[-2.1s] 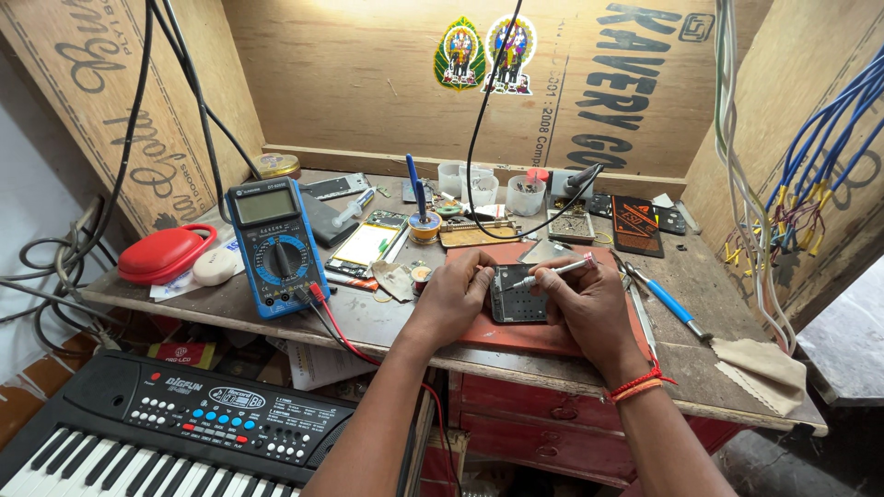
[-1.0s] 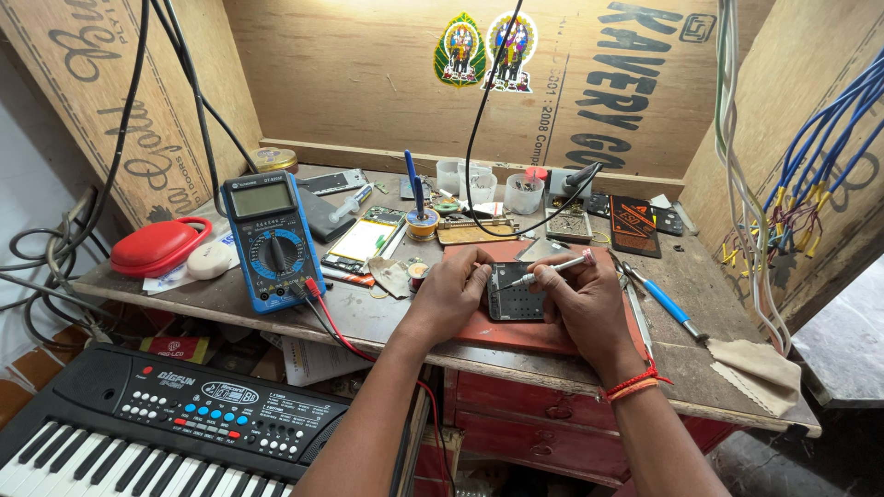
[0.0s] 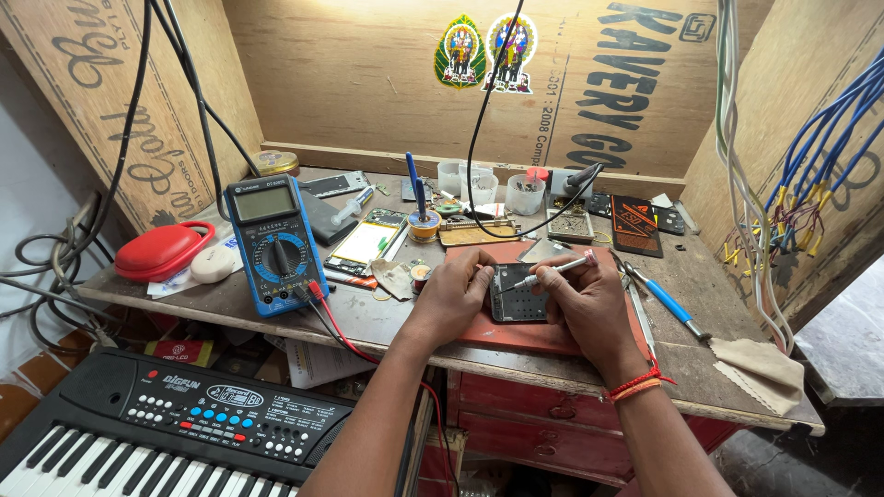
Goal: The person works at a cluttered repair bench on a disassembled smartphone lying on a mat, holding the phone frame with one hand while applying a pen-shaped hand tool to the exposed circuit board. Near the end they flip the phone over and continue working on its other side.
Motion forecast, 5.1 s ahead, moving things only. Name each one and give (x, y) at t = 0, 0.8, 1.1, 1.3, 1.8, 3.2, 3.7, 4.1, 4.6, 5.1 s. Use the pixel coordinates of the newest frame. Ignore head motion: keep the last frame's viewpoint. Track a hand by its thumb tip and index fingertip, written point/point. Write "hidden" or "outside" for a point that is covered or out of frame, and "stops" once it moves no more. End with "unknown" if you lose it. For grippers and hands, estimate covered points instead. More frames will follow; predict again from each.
silver precision screwdriver with pink cap: (552, 272) (555, 272) (556, 272) (569, 264) (582, 274) (570, 286) (565, 284) (596, 277) stops
left hand: (490, 270)/(491, 271) (493, 268)/(492, 268) (493, 269)/(493, 269) (493, 268)/(492, 268) (493, 269)/(492, 267) (496, 272)/(494, 270) (494, 272)/(492, 273) (496, 273)/(495, 273) (516, 296)/(496, 276) (509, 297)/(489, 283)
right hand: (542, 271)/(534, 272) (543, 272)/(538, 273) (547, 269)/(539, 272) (564, 260)/(553, 261) (561, 262)/(556, 259) (545, 286)/(546, 289) (543, 284)/(546, 289) (578, 270)/(576, 275) (582, 257)/(573, 263) (577, 258)/(569, 263)

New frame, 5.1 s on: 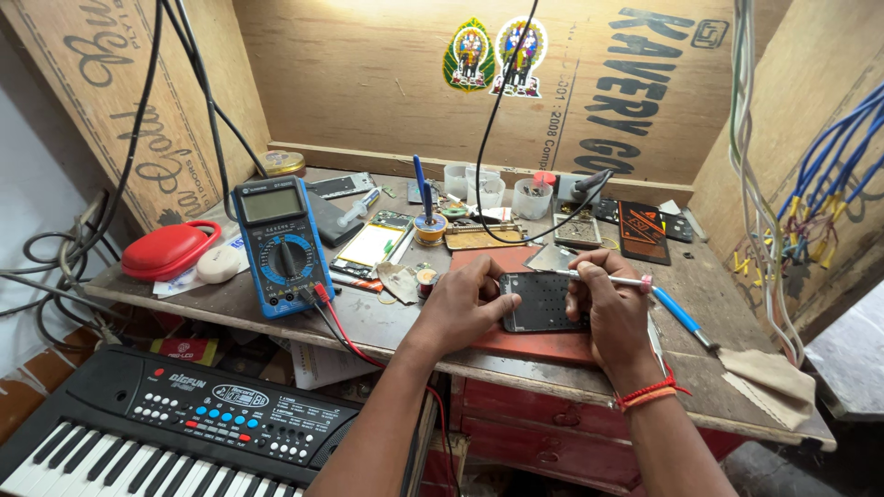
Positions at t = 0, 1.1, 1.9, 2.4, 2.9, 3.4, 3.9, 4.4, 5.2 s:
left hand: (514, 301)/(494, 287) (502, 303)/(502, 280) (494, 275)/(505, 273) (511, 305)/(506, 275) (506, 286)/(505, 278) (489, 287)/(507, 271) (472, 246)/(502, 267) (476, 284)/(482, 290) (518, 344)/(498, 280)
right hand: (584, 264)/(575, 268) (582, 252)/(558, 251) (584, 251)/(559, 254) (585, 251)/(560, 254) (584, 252)/(558, 254) (578, 254)/(575, 255) (584, 252)/(577, 254) (582, 252)/(577, 254) (579, 260)/(569, 273)

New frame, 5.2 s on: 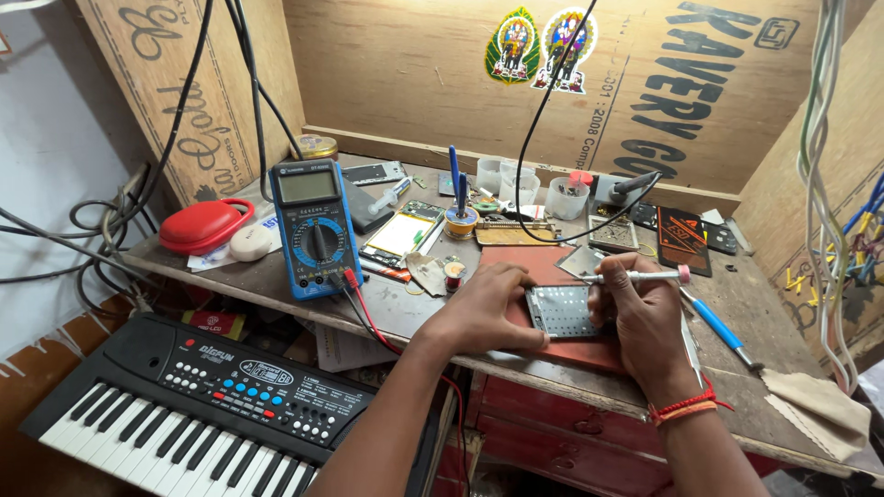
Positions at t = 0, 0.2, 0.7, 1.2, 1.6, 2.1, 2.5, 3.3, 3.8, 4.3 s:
silver precision screwdriver with pink cap: (628, 277) (622, 279) (597, 287) stops
right hand: (612, 264)/(600, 276) (600, 268)/(591, 283) (576, 291)/(578, 291) stops

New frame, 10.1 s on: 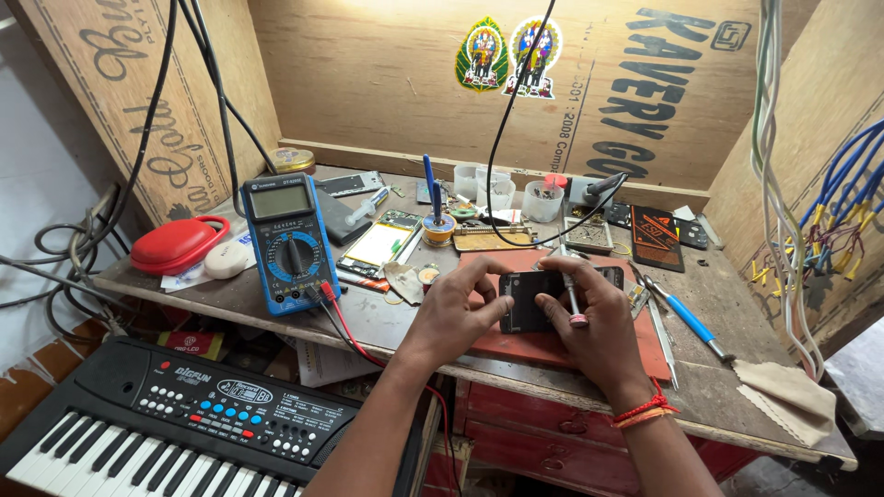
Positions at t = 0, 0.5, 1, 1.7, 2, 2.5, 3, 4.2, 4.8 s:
silver precision screwdriver with pink cap: (570, 287) (573, 285) (565, 281) (556, 282) (556, 283) (561, 283) (563, 282) (561, 285) (598, 276)
left hand: (509, 301)/(507, 277) (482, 252)/(471, 293) (490, 295)/(499, 267) (510, 306)/(490, 294) (508, 301)/(490, 295) (488, 262)/(486, 290) (490, 274)/(488, 289) (502, 313)/(487, 309) (487, 291)/(492, 304)
right hand: (538, 300)/(544, 263) (541, 295)/(549, 264) (540, 294)/(543, 257) (537, 300)/(536, 261) (536, 300)/(535, 259) (539, 297)/(538, 261) (541, 299)/(539, 261) (544, 301)/(538, 263) (605, 250)/(560, 268)

